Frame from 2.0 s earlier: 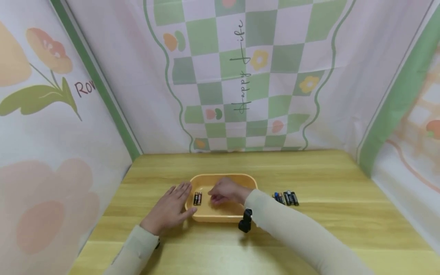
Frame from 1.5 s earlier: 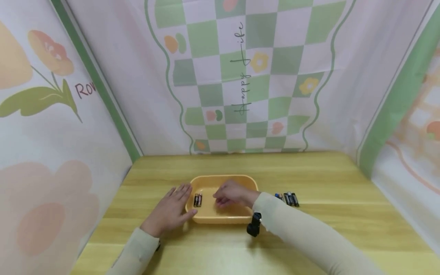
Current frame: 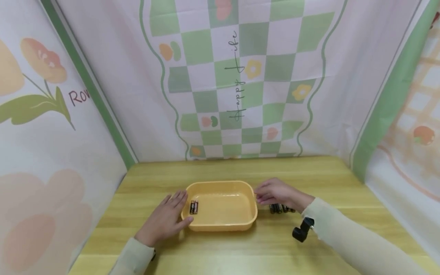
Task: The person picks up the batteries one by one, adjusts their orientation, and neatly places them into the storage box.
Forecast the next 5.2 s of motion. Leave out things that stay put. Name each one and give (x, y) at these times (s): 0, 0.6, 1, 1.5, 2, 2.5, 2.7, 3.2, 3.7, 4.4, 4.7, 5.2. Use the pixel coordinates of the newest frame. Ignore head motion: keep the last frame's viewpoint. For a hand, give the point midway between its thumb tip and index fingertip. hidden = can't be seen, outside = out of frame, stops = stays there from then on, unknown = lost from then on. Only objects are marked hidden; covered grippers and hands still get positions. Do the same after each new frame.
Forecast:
black AA battery: (292, 206) (292, 206) (292, 206) (292, 206) (292, 206) (292, 206) (292, 206) (295, 207) (295, 205) (292, 200) (290, 197) (288, 194)
right hand: (264, 192) (283, 188) (289, 189) (295, 191) (299, 195) (299, 200) (299, 201) (302, 203) (301, 200) (297, 194) (297, 193) (296, 189)

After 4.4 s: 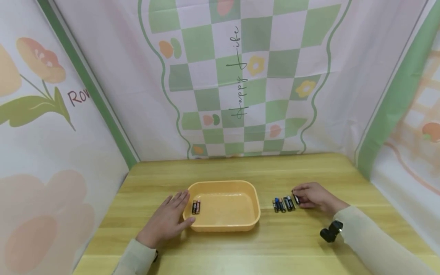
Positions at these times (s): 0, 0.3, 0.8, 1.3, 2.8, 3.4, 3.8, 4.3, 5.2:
black AA battery: (296, 199) (294, 196) (292, 193) (284, 191) (266, 189) (257, 190) (247, 191) (238, 192) (221, 195)
right hand: (301, 193) (301, 191) (300, 188) (291, 186) (273, 184) (265, 184) (255, 186) (246, 188) (228, 191)

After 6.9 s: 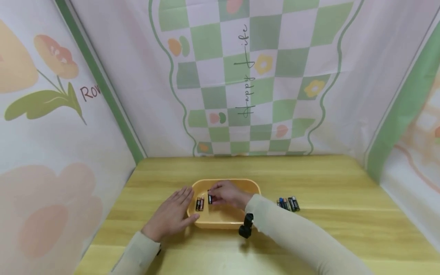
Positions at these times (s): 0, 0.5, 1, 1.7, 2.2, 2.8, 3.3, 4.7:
black AA battery: (210, 197) (206, 199) (205, 201) (206, 204) stops
right hand: (217, 193) (214, 194) (213, 196) (215, 199) (215, 201) (216, 202) (216, 202) (239, 196)

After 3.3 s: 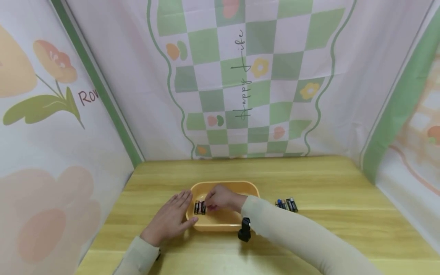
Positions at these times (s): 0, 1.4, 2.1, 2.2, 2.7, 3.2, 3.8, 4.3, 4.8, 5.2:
right hand: (215, 204) (238, 198) (248, 197) (250, 196) (259, 194) (268, 193) (281, 195) (292, 195) (299, 195) (302, 196)

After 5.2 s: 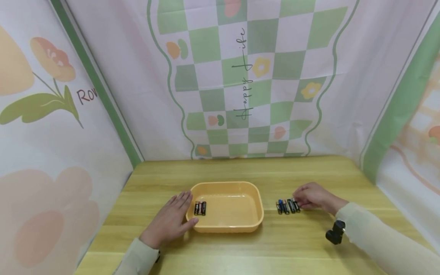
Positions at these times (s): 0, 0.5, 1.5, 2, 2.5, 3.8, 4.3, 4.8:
black battery with silver tip: (296, 205) (295, 205) (299, 206) (296, 198) (290, 194) (266, 193) (258, 193) (252, 194)
right hand: (303, 196) (303, 200) (303, 201) (301, 194) (296, 190) (272, 188) (264, 188) (258, 190)

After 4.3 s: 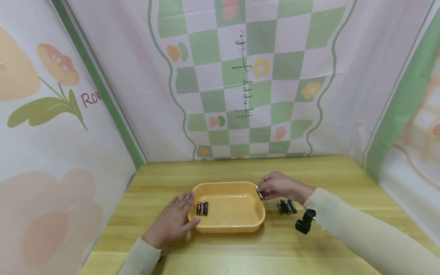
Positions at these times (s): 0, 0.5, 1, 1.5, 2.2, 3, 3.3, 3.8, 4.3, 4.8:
black battery with silver tip: (259, 192) (253, 194) (244, 193) (238, 195) (230, 192) (217, 196) (215, 198) (211, 202) (211, 207) (210, 209)
right hand: (265, 188) (259, 190) (250, 188) (245, 189) (236, 188) (224, 192) (222, 194) (219, 198) (219, 203) (219, 205)

